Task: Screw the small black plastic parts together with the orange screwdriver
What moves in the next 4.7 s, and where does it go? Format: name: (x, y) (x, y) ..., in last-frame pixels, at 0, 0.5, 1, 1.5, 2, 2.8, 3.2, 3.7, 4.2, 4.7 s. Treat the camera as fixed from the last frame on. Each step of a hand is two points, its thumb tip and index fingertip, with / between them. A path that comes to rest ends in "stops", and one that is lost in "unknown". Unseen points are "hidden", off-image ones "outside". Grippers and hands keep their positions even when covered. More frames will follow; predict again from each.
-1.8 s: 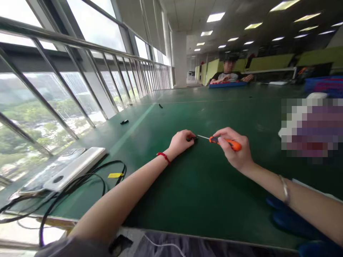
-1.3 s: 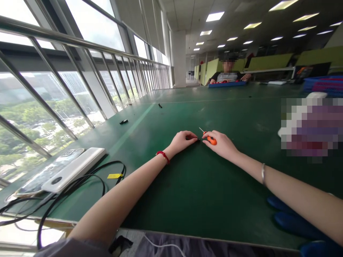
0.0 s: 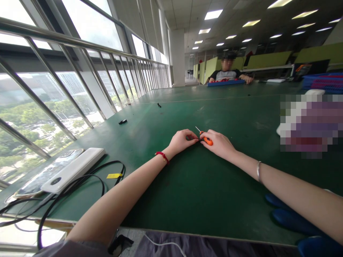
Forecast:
small black plastic part: (196, 138) (196, 138) (196, 139) (196, 140) (193, 140) (133, 132) stops
left hand: (197, 140)/(197, 141) (197, 138)/(197, 138) (199, 141)/(198, 140) (196, 141)/(195, 141) (195, 144)/(196, 143) (134, 133)/(132, 133) (130, 130)/(128, 130) stops

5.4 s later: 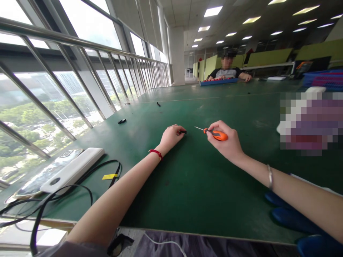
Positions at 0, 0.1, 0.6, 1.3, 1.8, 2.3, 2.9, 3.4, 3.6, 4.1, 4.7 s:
orange screwdriver: (212, 133) (211, 136) (206, 139) (207, 138) (209, 137) (210, 137) (210, 135) (209, 139) (208, 136) (209, 134) (210, 139)
right hand: (208, 134)/(209, 133) (206, 136)/(208, 136) (202, 141)/(203, 141) (201, 138)/(203, 139) (203, 136)/(206, 135) (204, 135)/(207, 134) (206, 137)/(208, 127) (204, 137)/(207, 129) (205, 136)/(207, 133) (207, 137)/(210, 126) (204, 137)/(206, 134)

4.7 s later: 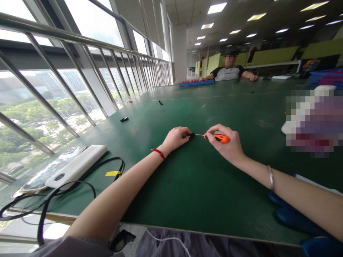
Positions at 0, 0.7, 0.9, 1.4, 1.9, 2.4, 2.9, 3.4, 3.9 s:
right hand: (207, 135)/(209, 133) (207, 135)/(210, 130) (209, 135)/(210, 129) (210, 135)/(214, 123) (208, 135)/(212, 126) (207, 136)/(209, 135) (207, 135)/(208, 134) (209, 135)/(212, 126) (207, 137)/(209, 131)

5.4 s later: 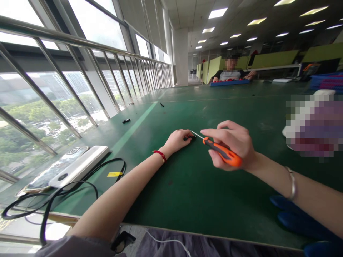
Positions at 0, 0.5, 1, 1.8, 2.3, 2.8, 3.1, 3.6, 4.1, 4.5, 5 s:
orange screwdriver: (215, 146) (225, 171) (237, 205) (211, 142) (211, 141) (210, 139) (210, 142) (211, 138) (211, 138) (210, 137) (211, 141)

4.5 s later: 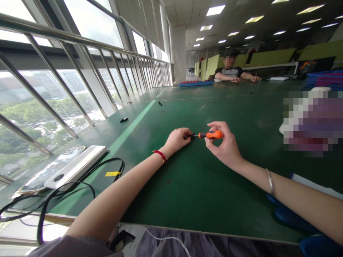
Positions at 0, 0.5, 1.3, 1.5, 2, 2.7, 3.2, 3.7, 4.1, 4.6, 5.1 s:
orange screwdriver: (208, 135) (210, 139) (208, 139) (207, 143) (207, 137) (208, 142) (207, 137) (208, 142) stops
right hand: (206, 140)/(208, 129) (205, 139)/(207, 129) (205, 141)/(205, 131) (202, 143)/(203, 141) (204, 141)/(204, 134) (202, 141)/(203, 138) (205, 140)/(205, 130) (203, 141)/(205, 130) (203, 141)/(204, 133) (204, 140)/(205, 137) (203, 143)/(203, 136)

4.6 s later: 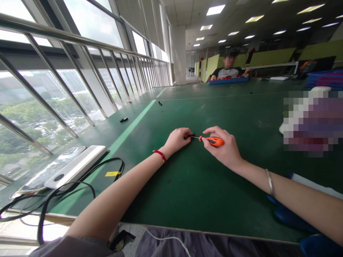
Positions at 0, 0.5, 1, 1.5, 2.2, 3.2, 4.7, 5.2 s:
orange screwdriver: (208, 140) (208, 142) (217, 132) (204, 139) (204, 140) (204, 140) (209, 138) (209, 139)
small black plastic part: (190, 136) (190, 135) (191, 137) (192, 137) (192, 136) (192, 137) (197, 139) (196, 139)
left hand: (189, 139)/(192, 137) (188, 139)/(192, 137) (191, 139)/(194, 138) (194, 138)/(194, 138) (193, 138)/(194, 138) (196, 138)/(196, 139) (201, 140)/(199, 140) (198, 142)/(198, 141)
right hand: (203, 140)/(204, 137) (203, 143)/(203, 136) (212, 133)/(212, 134) (204, 145)/(199, 140) (204, 146)/(199, 142) (204, 146)/(199, 142) (204, 141)/(203, 140) (204, 142)/(203, 141)

